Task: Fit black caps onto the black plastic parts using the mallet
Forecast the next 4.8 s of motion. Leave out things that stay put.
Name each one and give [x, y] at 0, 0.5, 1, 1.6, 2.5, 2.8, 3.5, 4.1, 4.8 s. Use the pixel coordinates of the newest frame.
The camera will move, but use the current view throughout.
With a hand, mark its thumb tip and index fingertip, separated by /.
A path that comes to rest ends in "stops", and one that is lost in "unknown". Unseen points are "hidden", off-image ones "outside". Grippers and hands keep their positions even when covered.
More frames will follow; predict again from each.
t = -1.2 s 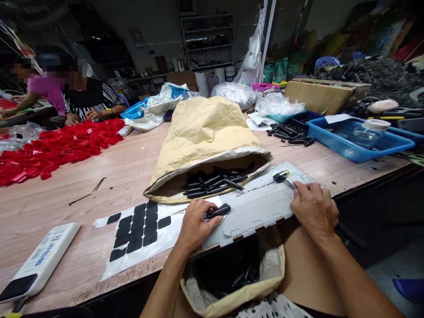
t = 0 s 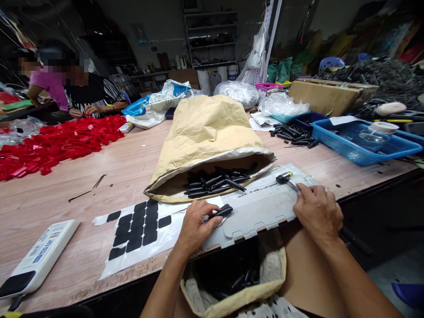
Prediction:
small mallet with black handle: [315, 205] [315, 205] [314, 204] [314, 204] [255, 237] [258, 235] [313, 205] stops
black plastic part: [221, 212] [221, 212] [221, 213] [220, 213] [218, 215] [220, 213] [220, 215] [197, 218] [220, 213]
left hand: [221, 217]/[220, 209] [217, 212]/[195, 186] [221, 220]/[218, 224] [218, 219]/[214, 215] [221, 217]/[223, 213] [221, 218]/[224, 212] [223, 219]/[221, 215] [207, 211]/[210, 202] [220, 220]/[218, 214]
right hand: [302, 194]/[299, 185] [302, 194]/[299, 185] [302, 193]/[300, 185] [300, 192]/[300, 185] [245, 230]/[233, 208] [248, 229]/[235, 208] [297, 191]/[295, 186] stops

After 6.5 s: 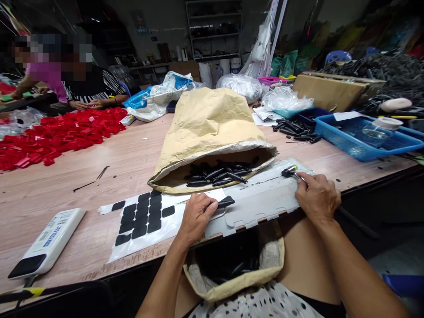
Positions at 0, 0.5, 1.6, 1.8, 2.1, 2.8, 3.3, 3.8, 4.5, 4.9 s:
small mallet with black handle: [321, 195] [321, 197] [316, 196] [276, 212] [252, 224] [300, 197] [303, 190] [306, 190] [305, 191] [269, 217]
black plastic part: hidden hidden [222, 203] [220, 204] [220, 203] [221, 202] [243, 232] hidden hidden hidden
black plastic part: hidden hidden hidden hidden hidden hidden hidden [199, 183] [221, 203] [221, 203]
left hand: [217, 203]/[220, 208] [246, 247]/[246, 233] [221, 208]/[220, 202] [220, 209]/[219, 203] [221, 208]/[218, 205] [219, 204]/[218, 205] [234, 230]/[237, 224] [197, 185]/[199, 182] [225, 207]/[223, 201] [225, 208]/[223, 203]
right hand: [300, 180]/[299, 174] [301, 180]/[300, 173] [298, 181]/[293, 174] [263, 199]/[254, 189] [239, 213]/[223, 200] [278, 185]/[271, 178] [282, 182]/[277, 178] [282, 182]/[278, 177] [282, 182]/[277, 177] [247, 207]/[236, 196]

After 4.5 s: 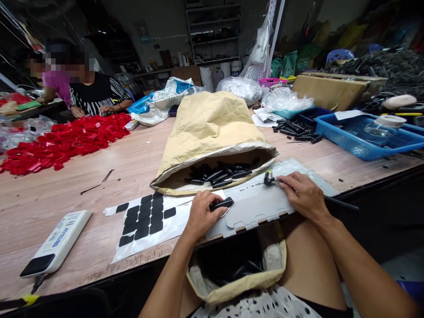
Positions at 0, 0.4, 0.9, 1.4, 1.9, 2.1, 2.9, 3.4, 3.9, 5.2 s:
small mallet with black handle: [306, 192] [268, 218] [266, 220] [299, 192] [297, 189] [298, 189] [297, 188] [298, 192] [264, 218] [302, 189]
black plastic part: hidden hidden hidden hidden hidden hidden [224, 194] [228, 202] [224, 204] [239, 221]
left hand: [226, 208]/[224, 202] [225, 209]/[223, 204] [225, 208]/[224, 204] [224, 209]/[225, 203] [248, 247]/[247, 232] [231, 201]/[232, 198] [223, 199]/[223, 191] [227, 207]/[227, 200] [226, 208]/[225, 203] [238, 226]/[238, 219]
right hand: [282, 183]/[278, 178] [246, 207]/[235, 197] [246, 210]/[231, 197] [274, 188]/[267, 184] [275, 186]/[269, 182] [275, 187]/[269, 182] [275, 187]/[269, 182] [273, 187]/[268, 183] [245, 208]/[232, 197] [278, 184]/[273, 179]

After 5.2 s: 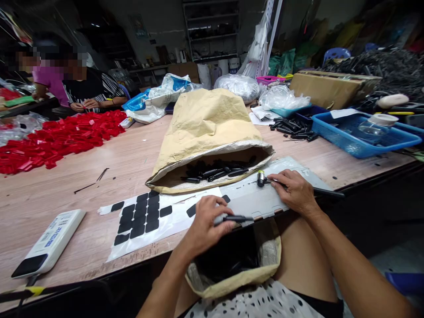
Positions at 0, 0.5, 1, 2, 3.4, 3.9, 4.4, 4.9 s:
small mallet with black handle: [297, 186] [297, 187] [297, 186] [262, 204] [296, 183] [296, 184] [296, 183] [285, 199]
black plastic part: hidden [193, 180] [208, 189] [223, 199] [240, 237] hidden hidden hidden
black plastic part: hidden hidden hidden hidden hidden [215, 176] [229, 194] [227, 195]
left hand: [234, 223]/[234, 217] [196, 186]/[199, 179] [210, 190]/[209, 186] [228, 203]/[225, 197] [238, 239]/[241, 230] [215, 183]/[215, 175] [225, 196]/[226, 190] [226, 200]/[226, 194]
right hand: [274, 181]/[269, 176] [274, 182]/[269, 176] [274, 182]/[268, 176] [242, 196]/[230, 187] [273, 182]/[268, 178] [273, 182]/[268, 177] [274, 182]/[268, 178] [261, 187]/[252, 179]

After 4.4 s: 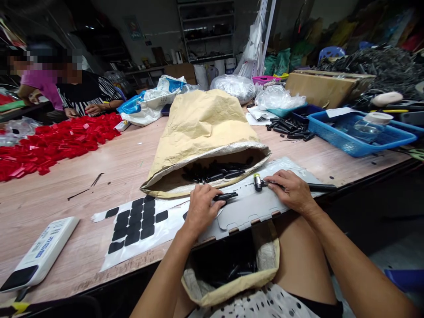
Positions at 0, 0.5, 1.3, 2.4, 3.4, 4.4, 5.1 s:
small mallet with black handle: [293, 185] [282, 202] [262, 210] [293, 188] [295, 188] [257, 213] [276, 203]
left hand: [222, 200]/[222, 193] [223, 203]/[222, 198] [222, 203]/[221, 198] [222, 247]/[227, 233] [224, 203]/[224, 198] [222, 204]/[220, 201] [221, 205]/[220, 200]
right hand: [270, 183]/[265, 180] [257, 190]/[248, 182] [243, 199]/[232, 191] [271, 183]/[265, 177] [271, 183]/[265, 178] [235, 203]/[222, 193] [254, 191]/[246, 184]

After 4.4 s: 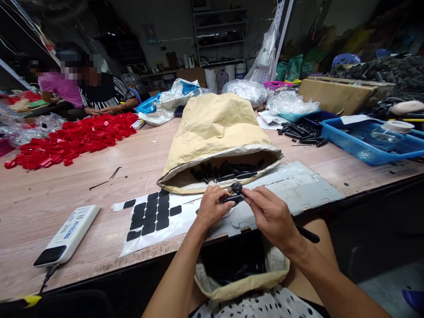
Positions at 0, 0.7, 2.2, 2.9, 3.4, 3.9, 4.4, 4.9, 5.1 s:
small mallet with black handle: [272, 211] [291, 204] [311, 187] [311, 188] [277, 202] [275, 208] [300, 185] stops
black plastic part: hidden hidden hidden [232, 197] [231, 199] [228, 200] [230, 199] [251, 253] hidden
left hand: [234, 203]/[233, 200] [233, 204]/[232, 199] [195, 177]/[191, 179] [235, 200]/[232, 196] [233, 202]/[231, 198] [233, 202]/[231, 198] [234, 202]/[231, 198] [250, 261]/[253, 250] [246, 256]/[248, 242]
right hand: [250, 201]/[238, 190] [267, 192]/[259, 184] [287, 183]/[281, 178] [288, 183]/[280, 178] [255, 194]/[244, 186] [253, 197]/[241, 190] [278, 185]/[270, 183] stops

